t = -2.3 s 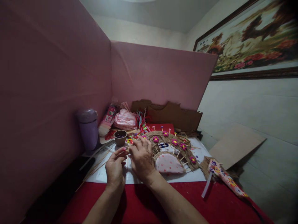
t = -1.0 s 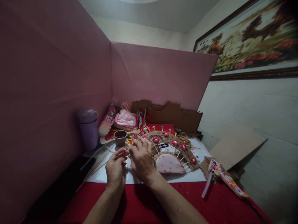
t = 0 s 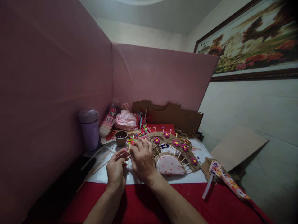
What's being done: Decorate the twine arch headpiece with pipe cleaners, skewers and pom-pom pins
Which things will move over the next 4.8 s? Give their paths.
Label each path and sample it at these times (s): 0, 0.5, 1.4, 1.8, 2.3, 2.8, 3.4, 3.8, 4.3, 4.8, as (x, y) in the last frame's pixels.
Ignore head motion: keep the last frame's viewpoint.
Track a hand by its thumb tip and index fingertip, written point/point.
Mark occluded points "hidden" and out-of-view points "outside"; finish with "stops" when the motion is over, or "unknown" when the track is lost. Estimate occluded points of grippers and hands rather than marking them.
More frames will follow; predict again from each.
left hand: (127, 159)/(125, 149) (127, 158)/(125, 149) (127, 158)/(126, 150) (128, 157)/(124, 148) (126, 156)/(122, 149) (122, 150)/(117, 151) (132, 154)/(133, 162) (159, 150)/(157, 154) (161, 164)/(162, 171) (165, 167)/(160, 177)
right hand: (131, 155)/(130, 151) (131, 155)/(130, 151) (131, 154)/(130, 151) (131, 154)/(130, 151) (129, 154)/(130, 151) (159, 134)/(157, 137) (166, 156)/(163, 157) (170, 156)/(166, 156) stops

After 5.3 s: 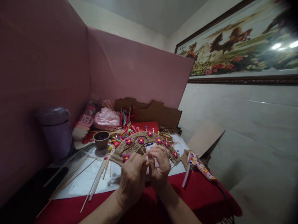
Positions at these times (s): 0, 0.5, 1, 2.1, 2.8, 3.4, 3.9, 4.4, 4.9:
left hand: (146, 163)/(148, 169) (147, 164)/(145, 176) (148, 164)/(150, 171) (147, 162)/(150, 165) (148, 166)/(152, 165) (148, 166)/(152, 162) (147, 164)/(152, 162) (146, 163)/(152, 159) (147, 161)/(151, 159)
right hand: (151, 155)/(147, 157) (151, 153)/(148, 155) (152, 153)/(149, 155) (154, 150)/(155, 152) stops

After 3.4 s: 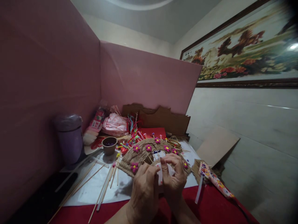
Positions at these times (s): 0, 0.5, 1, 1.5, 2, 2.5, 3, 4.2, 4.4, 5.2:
left hand: (158, 176)/(162, 172) (156, 174)/(162, 173) (156, 173)/(161, 169) (156, 171)/(161, 169) (158, 174)/(164, 174) (159, 175)/(163, 178) (158, 173)/(162, 176) (162, 179)/(164, 186) (163, 185)/(168, 191) (165, 190)/(170, 197)
right hand: (164, 161)/(164, 163) (163, 161)/(164, 163) (164, 161)/(164, 163) (163, 161)/(164, 163) (164, 161)/(164, 163) (164, 161)/(165, 163) (165, 161)/(166, 163) (168, 160)/(164, 163) (166, 155)/(165, 157) (161, 152)/(159, 149)

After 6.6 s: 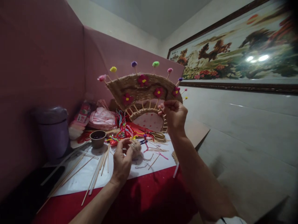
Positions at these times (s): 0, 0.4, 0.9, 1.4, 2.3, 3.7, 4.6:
twine arch headpiece with flowers and pom-pom pins: (144, 101) (137, 119) (127, 145) (125, 147) (135, 150) stops
left hand: (132, 146)/(131, 140) (131, 147)/(130, 151) (147, 165)/(144, 172) (144, 160)/(142, 167) (137, 154)/(135, 158) (144, 158)/(139, 160) (144, 158)/(140, 160)
right hand: (162, 104)/(165, 104) (151, 118)/(153, 119) (135, 141)/(136, 140) (132, 143)/(134, 142) (164, 131)/(161, 133) (154, 130)/(154, 131) (158, 117)/(159, 119)

